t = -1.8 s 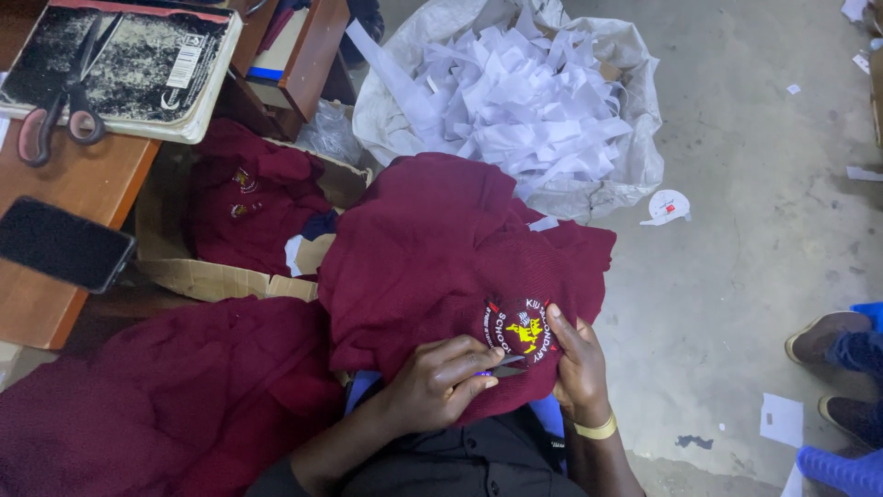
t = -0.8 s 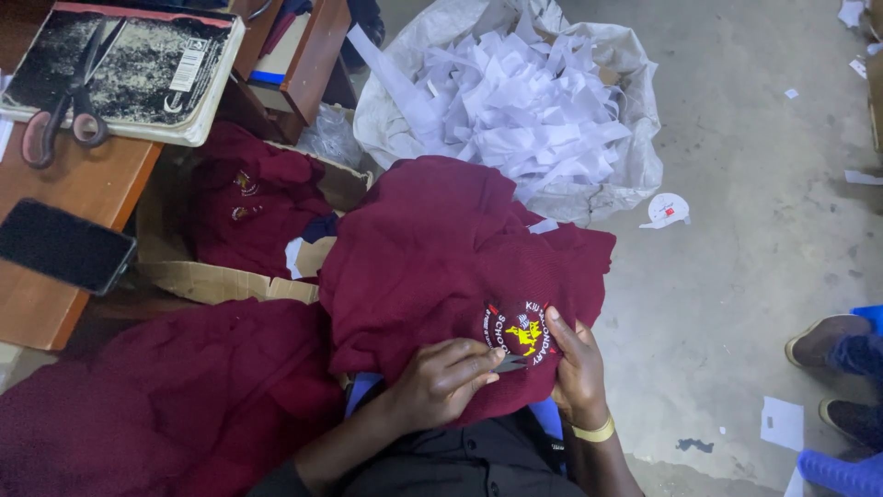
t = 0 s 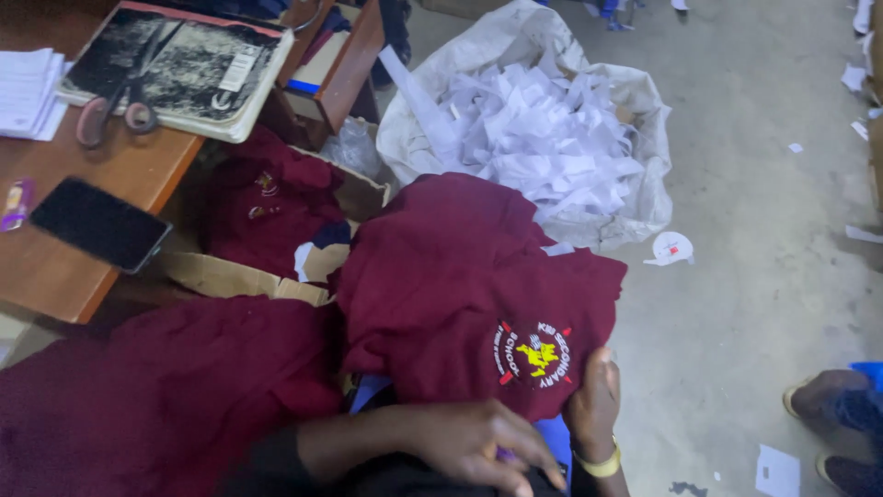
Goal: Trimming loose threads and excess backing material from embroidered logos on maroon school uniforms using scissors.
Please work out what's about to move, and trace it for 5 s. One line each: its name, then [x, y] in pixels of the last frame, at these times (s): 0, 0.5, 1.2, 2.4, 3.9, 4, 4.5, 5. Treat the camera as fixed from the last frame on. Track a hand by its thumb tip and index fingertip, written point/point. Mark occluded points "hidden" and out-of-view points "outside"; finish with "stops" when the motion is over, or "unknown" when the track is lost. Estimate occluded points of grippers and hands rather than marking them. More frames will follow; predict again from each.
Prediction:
maroon school sweater with embroidered logo: [476, 311] [478, 299] [430, 257] [464, 296] [427, 306] [424, 318] [433, 291] [456, 290]
purple thread snips: [508, 456] hidden hidden [112, 159] stops
left hand: [524, 487]/[554, 473] [489, 291]/[508, 272] [304, 180]/[289, 169] [379, 264]/[395, 272] [472, 306]/[487, 286] [441, 274]/[447, 259] [512, 393]/[522, 381] [450, 316]/[414, 325]
right hand: [596, 362]/[597, 372] [566, 349]/[574, 318] [463, 238]/[465, 222] [573, 331]/[565, 325] [489, 349]/[484, 334] [487, 334]/[491, 345] [573, 279]/[571, 300] [525, 342]/[520, 307]

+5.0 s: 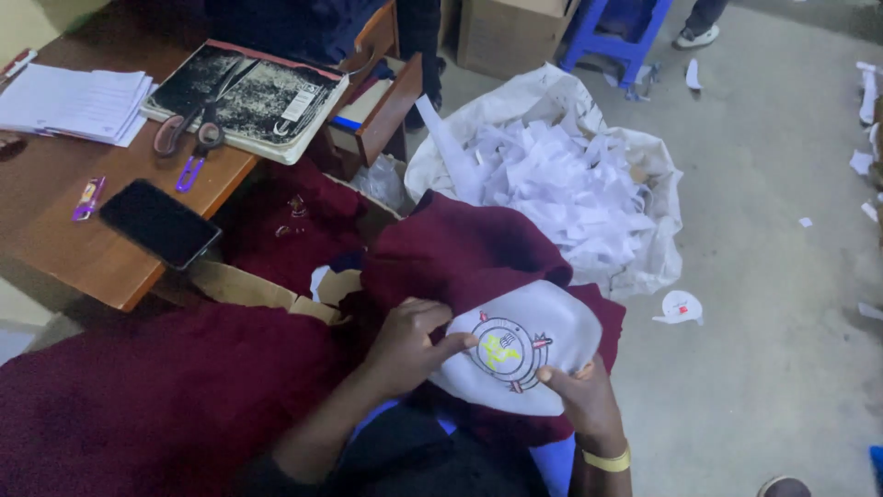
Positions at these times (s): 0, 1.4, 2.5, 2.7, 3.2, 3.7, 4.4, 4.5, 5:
maroon school sweater with embroidered logo: [476, 311] [466, 316] [451, 312] [453, 311] [473, 304] [460, 316] [470, 304] [474, 303] [469, 291]
white backing strips: hidden hidden [478, 423] [478, 417] [355, 346] [473, 407] [532, 342] [538, 340] [585, 242]
left hand: [471, 332]/[436, 339] [459, 342]/[444, 343] [473, 355]/[462, 362] [479, 371]/[484, 375] [365, 324]/[381, 314] [513, 359]/[513, 331] [523, 351]/[524, 364] [525, 350]/[526, 368] [529, 353]/[540, 336]
right hand: [538, 365]/[534, 334] [543, 366]/[543, 353] [509, 340]/[519, 335] [513, 344]/[511, 326] [540, 328]/[543, 303] [539, 365]/[538, 356] [526, 338]/[523, 326] [526, 341]/[522, 329] [597, 206]/[591, 215]

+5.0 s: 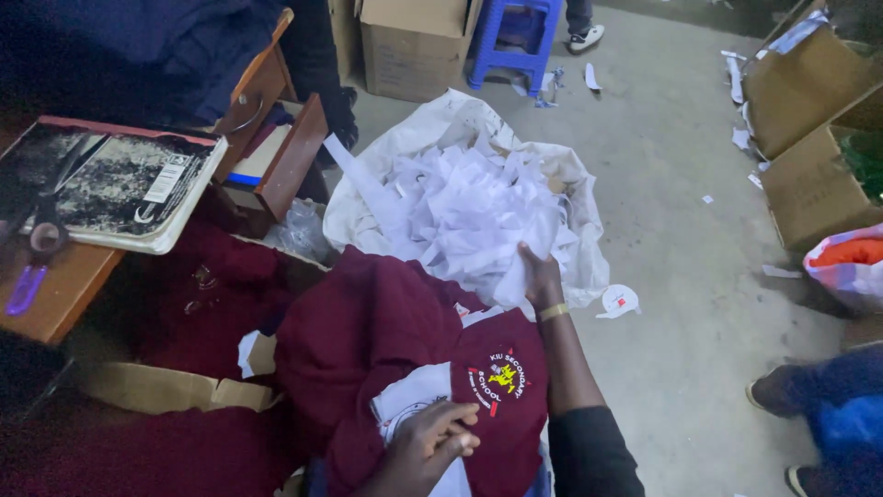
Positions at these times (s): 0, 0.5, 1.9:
maroon school sweater with embroidered logo: [393, 373] [377, 404] [388, 408]
left hand: [468, 435]/[477, 409] [450, 449]/[466, 445] [397, 430]/[399, 400]
right hand: [518, 243]/[515, 251] [491, 399]/[481, 405] [416, 480]/[407, 461]

